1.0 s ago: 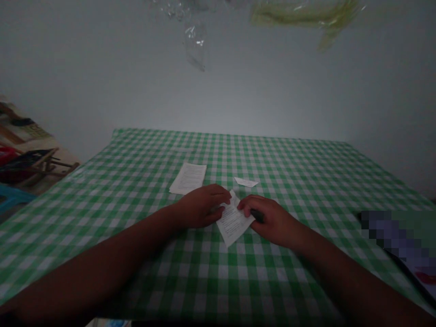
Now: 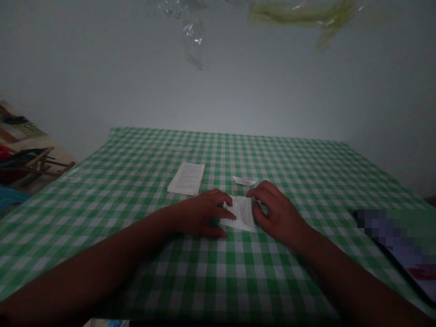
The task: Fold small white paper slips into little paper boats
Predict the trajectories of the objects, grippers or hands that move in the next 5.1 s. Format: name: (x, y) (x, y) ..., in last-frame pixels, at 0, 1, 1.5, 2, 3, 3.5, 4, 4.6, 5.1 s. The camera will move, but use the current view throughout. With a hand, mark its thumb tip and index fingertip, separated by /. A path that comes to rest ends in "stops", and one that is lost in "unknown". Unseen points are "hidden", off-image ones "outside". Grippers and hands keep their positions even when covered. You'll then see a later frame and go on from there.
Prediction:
left hand: (223, 239)/(237, 221) (218, 209)/(224, 206) (220, 213)/(225, 207) (221, 214)/(226, 208) (221, 215)/(225, 209) (220, 221)/(225, 208) (220, 221)/(226, 210) (222, 211)/(228, 200) (227, 217)/(230, 207)
right hand: (257, 204)/(247, 200) (251, 225)/(232, 218) (246, 233)/(227, 222) (244, 240)/(224, 219) (243, 242)/(224, 222) (243, 242)/(224, 222) (243, 242)/(223, 222) (243, 241)/(224, 223) (241, 236)/(223, 221)

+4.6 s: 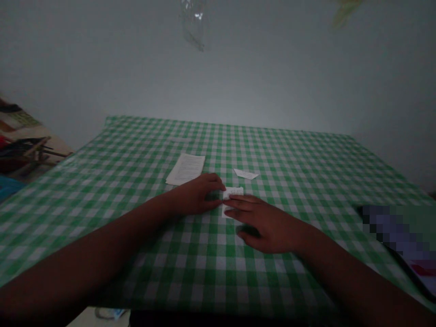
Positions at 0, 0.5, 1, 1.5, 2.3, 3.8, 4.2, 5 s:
left hand: (222, 204)/(228, 193) (226, 211)/(230, 200) (228, 214)/(228, 197) stops
right hand: (242, 235)/(224, 217) (240, 229)/(223, 215) (246, 213)/(237, 215) (242, 204)/(238, 203) (243, 208)/(238, 198) (246, 203)/(244, 206) (252, 221)/(250, 229) (245, 200)/(244, 206)

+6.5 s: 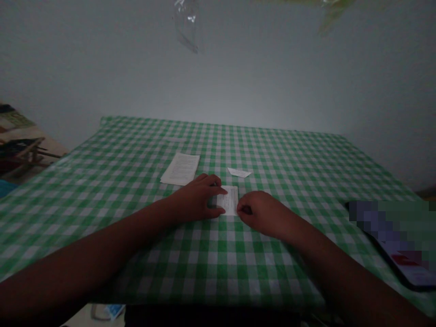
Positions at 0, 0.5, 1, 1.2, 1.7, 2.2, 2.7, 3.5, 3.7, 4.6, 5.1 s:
left hand: (222, 213)/(229, 195) (222, 213)/(229, 195) (222, 213)/(229, 195) (223, 213)/(229, 195) (222, 209)/(223, 199) (221, 209)/(223, 199) (222, 210)/(225, 199) (215, 216)/(234, 215) (214, 209)/(228, 209) stops
right hand: (242, 214)/(243, 221) (240, 189)/(238, 193) (239, 205)/(241, 213) (242, 219)/(245, 228) (243, 201)/(238, 191) (243, 197)/(241, 190) (241, 198)/(235, 194) (239, 200)/(236, 198) (238, 202)/(236, 206) (235, 209)/(231, 204) (235, 211)/(231, 206)

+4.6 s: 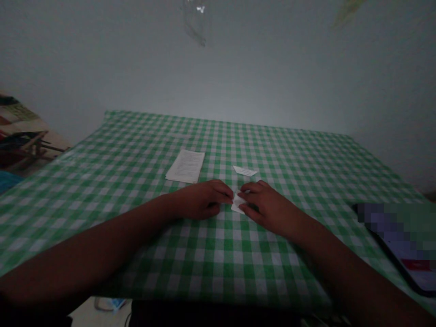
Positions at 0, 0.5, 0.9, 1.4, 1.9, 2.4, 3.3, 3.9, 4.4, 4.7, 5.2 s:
left hand: (218, 208)/(235, 208) (217, 207)/(236, 208) (217, 208)/(235, 208) (217, 209)/(236, 209) (230, 208)/(232, 212) (228, 207)/(232, 210) (236, 210)/(234, 208) stops
right hand: (241, 207)/(236, 203) (241, 210)/(237, 204) (240, 210)/(235, 202) (238, 209)/(237, 204) (245, 215)/(238, 206) (245, 215)/(238, 207) (243, 203)/(240, 207) (248, 194)/(248, 199) (247, 211)/(246, 200) (248, 202)/(247, 199) (246, 215)/(245, 201)

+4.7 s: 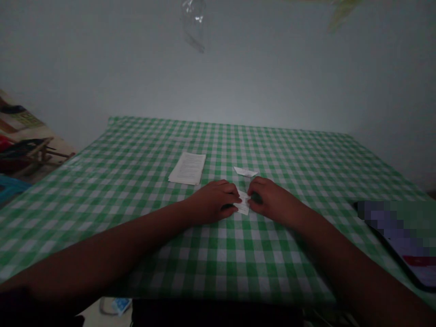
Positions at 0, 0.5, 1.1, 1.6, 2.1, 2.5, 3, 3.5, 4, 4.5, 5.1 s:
right hand: (250, 202)/(249, 199) (248, 215)/(247, 201) (249, 210)/(247, 200) (252, 198)/(253, 193) (252, 196)/(256, 192) (250, 209)/(254, 200) (250, 214)/(255, 205) (250, 214)/(254, 206) (252, 202)/(258, 200) (253, 193)/(252, 195) (248, 206)/(248, 209)

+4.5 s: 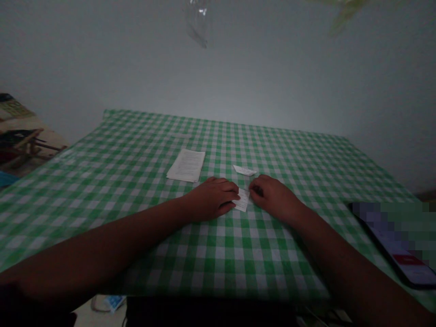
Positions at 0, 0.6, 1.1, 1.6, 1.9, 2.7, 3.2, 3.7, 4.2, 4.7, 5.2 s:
white printed paper slip: (242, 200) (237, 196) (236, 201) (236, 200) (236, 200) (232, 194) (231, 191) (236, 192) stops
left hand: (234, 206)/(240, 201) (232, 201)/(235, 197) (229, 201)/(239, 200) (232, 207)/(238, 203) (233, 206)/(238, 201) (234, 211)/(233, 196) (231, 199)/(236, 180) (221, 200)/(232, 201) (225, 204)/(234, 203) (225, 208)/(232, 206) (224, 209)/(233, 206)
right hand: (251, 191)/(250, 193) (246, 204)/(246, 207) (246, 203)/(246, 202) (243, 202)/(248, 203) (247, 191)/(251, 195) (247, 202)/(237, 202) (237, 203)/(233, 197) (247, 203)/(243, 206) (243, 198)/(241, 202) (241, 197)/(245, 197) (241, 193)/(245, 197)

